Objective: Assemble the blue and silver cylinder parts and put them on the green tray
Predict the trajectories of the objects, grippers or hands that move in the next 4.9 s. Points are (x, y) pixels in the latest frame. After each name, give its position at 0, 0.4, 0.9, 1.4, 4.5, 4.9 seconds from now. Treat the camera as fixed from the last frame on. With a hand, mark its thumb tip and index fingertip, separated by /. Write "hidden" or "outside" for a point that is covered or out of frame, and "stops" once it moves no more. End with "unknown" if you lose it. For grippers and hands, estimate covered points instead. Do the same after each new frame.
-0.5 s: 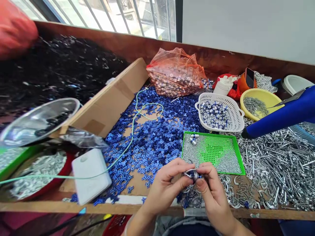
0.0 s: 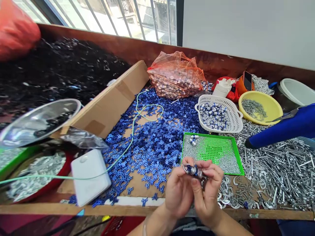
blue electric screwdriver: (285, 129) (285, 129) (290, 144) (243, 148) hidden (257, 151)
blue and silver cylinder assembly: (194, 171) (173, 164) (187, 179) (190, 182) hidden hidden
left hand: (189, 169)/(191, 168) (175, 162)/(176, 164) (189, 175)/(191, 182) (194, 184)/(195, 186) (159, 207)/(162, 189) (180, 181)/(172, 160)

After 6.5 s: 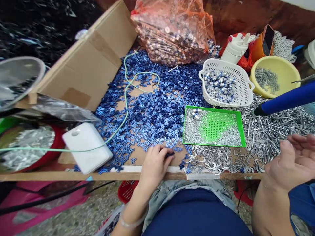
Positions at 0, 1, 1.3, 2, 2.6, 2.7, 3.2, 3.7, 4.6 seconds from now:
blue Y-shaped piece with silver hooks: (170, 155) (182, 158) (188, 163) (202, 176) (203, 174) (203, 182) (192, 170) (200, 176) (198, 178)
curved silver hook: hidden (234, 151) (239, 152) (207, 173) (203, 169) hidden hidden hidden hidden
curved silver hook: hidden hidden hidden hidden hidden hidden hidden (206, 163) (203, 173)
left hand: (171, 155)/(172, 154) (182, 162)/(181, 157) (187, 166)/(189, 162) (203, 180)/(201, 173) (201, 179)/(204, 168) (202, 188)/(207, 171) (192, 172)/(193, 168) (201, 181)/(199, 175) (199, 183)/(196, 176)
right hand: (278, 144)/(308, 138) (236, 153)/(235, 155) (241, 155)/(241, 156) (208, 171)/(204, 171) (203, 174)/(203, 177) (202, 183)/(203, 185) (202, 156)/(202, 154) (210, 163)/(205, 166) (205, 180)/(201, 175)

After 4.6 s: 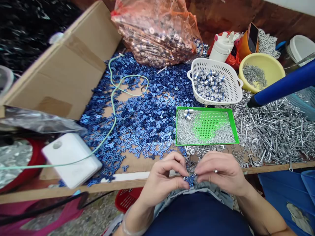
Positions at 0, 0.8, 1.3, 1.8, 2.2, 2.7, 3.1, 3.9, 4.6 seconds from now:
blue Y-shaped piece with silver hooks: (190, 180) (186, 176) (184, 173) (180, 169) (187, 166) (161, 160) (146, 167) (161, 175) (173, 175)
curved silver hook: hidden hidden hidden (196, 162) (191, 166) hidden hidden hidden hidden
blue Y-shaped piece: hidden hidden hidden hidden hidden hidden (174, 156) (168, 174) (173, 178)
left hand: (192, 185)/(189, 178) (194, 181)/(191, 179) (186, 176)/(184, 171) (181, 171)/(178, 166) (186, 169)/(183, 164) (162, 164)/(157, 161) (146, 170)/(140, 168) (160, 181)/(156, 176) (173, 186)/(168, 177)
right hand: (198, 181)/(193, 177) (204, 168)/(188, 181) (222, 151)/(216, 149) (200, 159)/(200, 160) (196, 175)/(192, 174) (196, 154)/(191, 150) (176, 156)/(174, 155) (166, 176)/(170, 174) (176, 180)/(177, 175)

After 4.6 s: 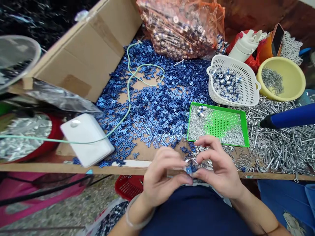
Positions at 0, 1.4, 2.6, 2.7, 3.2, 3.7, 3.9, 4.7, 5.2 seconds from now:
blue Y-shaped piece with silver hooks: (190, 168) (189, 148) (174, 149) (176, 151) (173, 151) (173, 150) (173, 149) (173, 148) (217, 135)
thin silver rod: hidden hidden (228, 146) (219, 150) (225, 149) (247, 152) (245, 150) (242, 147) (213, 162)
left hand: (190, 179)/(186, 169) (193, 153)/(189, 146) (176, 153)/(177, 146) (177, 155)/(178, 148) (176, 155)/(176, 147) (176, 154)/(174, 147) (176, 153)/(174, 146) (176, 153)/(173, 144) (220, 143)/(219, 131)
right hand: (194, 173)/(195, 168) (272, 127)/(271, 127) (231, 153)/(226, 146) (223, 156)/(218, 149) (225, 152)/(223, 148) (251, 155)/(247, 153) (248, 153)/(244, 152) (247, 153)/(240, 147) (215, 164)/(210, 163)

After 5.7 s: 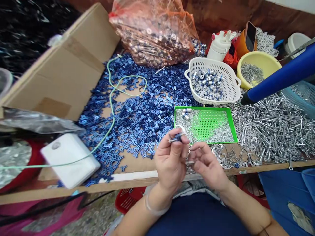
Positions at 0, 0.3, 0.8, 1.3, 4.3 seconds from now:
blue Y-shaped piece with silver hooks: (178, 136) (163, 131) (161, 130) (169, 144) (183, 166)
thin silver rod: (190, 163) (199, 123) (188, 118) (193, 148) hidden
blue and silver cylinder: (186, 117) (186, 117) (182, 114) (176, 147) hidden
left hand: (181, 140)/(181, 131) (166, 135)/(164, 127) (165, 133)/(163, 127) (168, 151)/(171, 141) (187, 170)/(189, 167)
right hand: (192, 167)/(192, 156) (198, 126)/(196, 125) (185, 119)/(186, 115) (190, 148)/(184, 142) unknown

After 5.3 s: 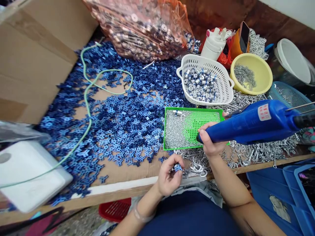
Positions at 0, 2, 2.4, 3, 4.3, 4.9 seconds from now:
blue electric screwdriver: (249, 125) (273, 130) (271, 116) (275, 117) stops
blue Y-shaped piece with silver hooks: (177, 168) (154, 207) hidden hidden hidden hidden
small blue Y-shaped piece: hidden hidden hidden (175, 156) (161, 162) (169, 161)
left hand: (182, 171)/(182, 169) (159, 208)/(169, 200) (132, 213)/(136, 207) (175, 158)/(173, 157) (158, 166)/(161, 165) (170, 164)/(169, 164)
right hand: (202, 129)/(211, 120) (242, 131)/(267, 111) (239, 117)/(276, 109) (237, 142)/(275, 132) (179, 163)/(178, 164) (194, 163)/(189, 161)

